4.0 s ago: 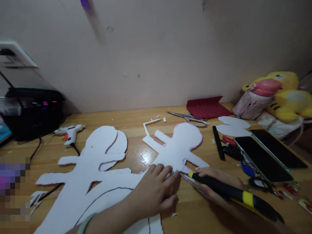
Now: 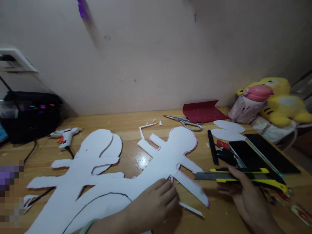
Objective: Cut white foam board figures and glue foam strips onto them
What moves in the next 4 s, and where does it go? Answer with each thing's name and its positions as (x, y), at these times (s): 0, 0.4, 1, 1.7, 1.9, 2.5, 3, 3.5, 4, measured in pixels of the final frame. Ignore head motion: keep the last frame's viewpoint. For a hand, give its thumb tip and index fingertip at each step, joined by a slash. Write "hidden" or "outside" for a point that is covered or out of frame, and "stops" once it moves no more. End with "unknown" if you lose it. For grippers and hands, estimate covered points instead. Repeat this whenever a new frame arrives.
white foam figure with pink outline: (157, 168) (158, 164) (157, 163) (159, 161) (158, 162) (159, 161) stops
left hand: (173, 209)/(175, 197) (170, 189)/(175, 182) (171, 188)/(173, 181) (168, 178)/(168, 180) (173, 186)/(170, 183) (170, 177)/(169, 182) (170, 179)/(168, 182) (169, 179)/(168, 182) (174, 179)/(168, 182)

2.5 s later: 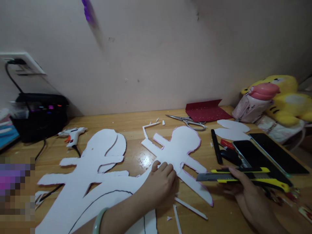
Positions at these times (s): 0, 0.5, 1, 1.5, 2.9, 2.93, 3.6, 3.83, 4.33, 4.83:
yellow and black utility knife: (242, 176) (242, 177) (242, 177) (242, 176) (231, 172) (230, 173) (238, 178) (224, 171) (222, 170) (218, 168)
white foam figure with pink outline: (163, 160) (163, 160) (163, 161) (163, 159) (164, 158) (164, 158) (158, 169) stops
left hand: (174, 176)/(173, 181) (174, 178)/(172, 181) (173, 177)/(172, 181) (177, 178)/(172, 181) (172, 180)/(171, 184) (172, 180)/(171, 184) (191, 213)/(183, 204) (208, 227)/(203, 208) (205, 215)/(201, 206) (201, 223)/(200, 208)
right hand: (227, 166)/(222, 167) (227, 166)/(223, 166) (226, 166)/(223, 167) (226, 166)/(223, 167) (230, 174)/(228, 164) (232, 175)/(227, 164) (227, 157)/(228, 160) (212, 157)/(219, 156) (209, 158)/(217, 158) (206, 158)/(213, 157)

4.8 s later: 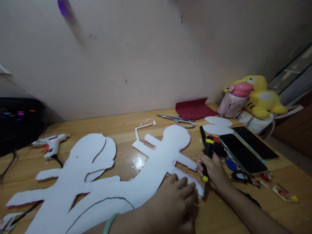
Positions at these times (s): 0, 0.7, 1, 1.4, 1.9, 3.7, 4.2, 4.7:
yellow and black utility knife: (207, 161) (209, 158) (219, 150) (218, 160) (217, 172) (224, 185) (245, 194) (260, 207)
left hand: (195, 215)/(193, 201) (194, 215)/(194, 201) (195, 217)/(195, 197) (191, 200)/(184, 181) (193, 200)/(184, 181) (186, 192)/(182, 185) (187, 196)/(181, 187) (185, 197)/(181, 191)
right hand: (196, 153)/(202, 152) (198, 150)/(205, 148) (206, 142)/(216, 142) unknown

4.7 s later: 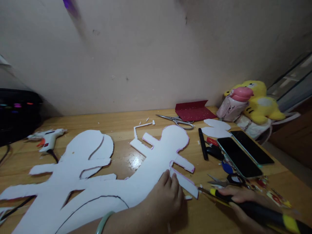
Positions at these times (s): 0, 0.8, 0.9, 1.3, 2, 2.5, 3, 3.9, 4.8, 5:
yellow and black utility knife: (253, 211) (203, 171) (200, 173) (208, 166) (220, 158) (193, 137) (179, 134) (142, 138) (139, 137) (139, 137)
white foam figure with pink outline: (152, 167) (149, 162) (150, 161) (154, 154) (148, 160) (145, 162) (144, 163) (140, 166) stops
pink-edged foam strip: (185, 177) (188, 182) (187, 181) (185, 178) (192, 183) stops
left hand: (181, 198)/(176, 191) (178, 193)/(180, 181) (181, 196)/(184, 180) (168, 177)/(171, 175) (162, 191)/(163, 174) (155, 204)/(159, 179) (159, 199)/(158, 177) (160, 200)/(161, 175) (161, 202)/(160, 177) (161, 201)/(160, 178)
right hand: (225, 196)/(229, 201) (193, 182)/(195, 182) (192, 185)/(194, 184) (193, 184)/(200, 180) (207, 161)/(207, 167) (188, 133)/(192, 134) (172, 131)/(179, 130) (136, 146)/(138, 144) stops

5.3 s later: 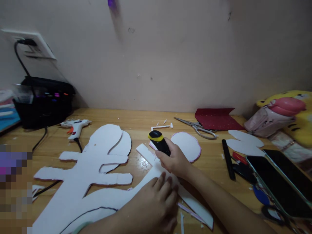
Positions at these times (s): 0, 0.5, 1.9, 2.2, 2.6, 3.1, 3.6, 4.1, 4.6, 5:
yellow and black utility knife: (160, 143) (152, 147) (192, 149) (191, 149) (198, 147) (193, 147) (193, 147) (202, 145) (195, 146) (194, 147)
left hand: (177, 219)/(177, 191) (173, 213)/(173, 195) (172, 215)/(177, 188) (172, 215)/(176, 188) (172, 217)/(177, 187) (172, 216)/(176, 187) (172, 216)/(176, 188) (172, 215)/(177, 188) stops
right hand: (156, 152)/(155, 149) (150, 156)/(148, 151) (183, 144)/(190, 142) (180, 150)/(188, 143) (190, 140)/(196, 140) (184, 143)/(191, 141) (184, 143)/(191, 140) (191, 141)/(199, 140) (186, 143)/(194, 141) (182, 148)/(191, 142)

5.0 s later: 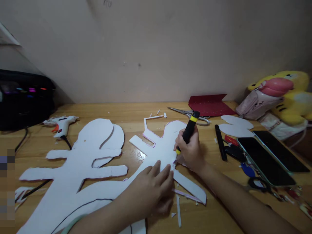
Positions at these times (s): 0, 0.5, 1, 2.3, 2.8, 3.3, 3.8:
yellow and black utility knife: (188, 133) (193, 134) (189, 135) (219, 155) (218, 155) (216, 163) (220, 169)
left hand: (168, 197)/(173, 173) (170, 199)/(173, 175) (169, 198)/(173, 174) (172, 202)/(176, 172) (173, 204)/(176, 174) (171, 203)/(175, 173) (170, 200)/(174, 176)
right hand: (176, 135)/(185, 129) (184, 129)/(193, 126) (176, 139)/(188, 128) (200, 150)/(197, 152) (199, 150)/(197, 152) (195, 158)/(194, 156) (201, 169)/(198, 164)

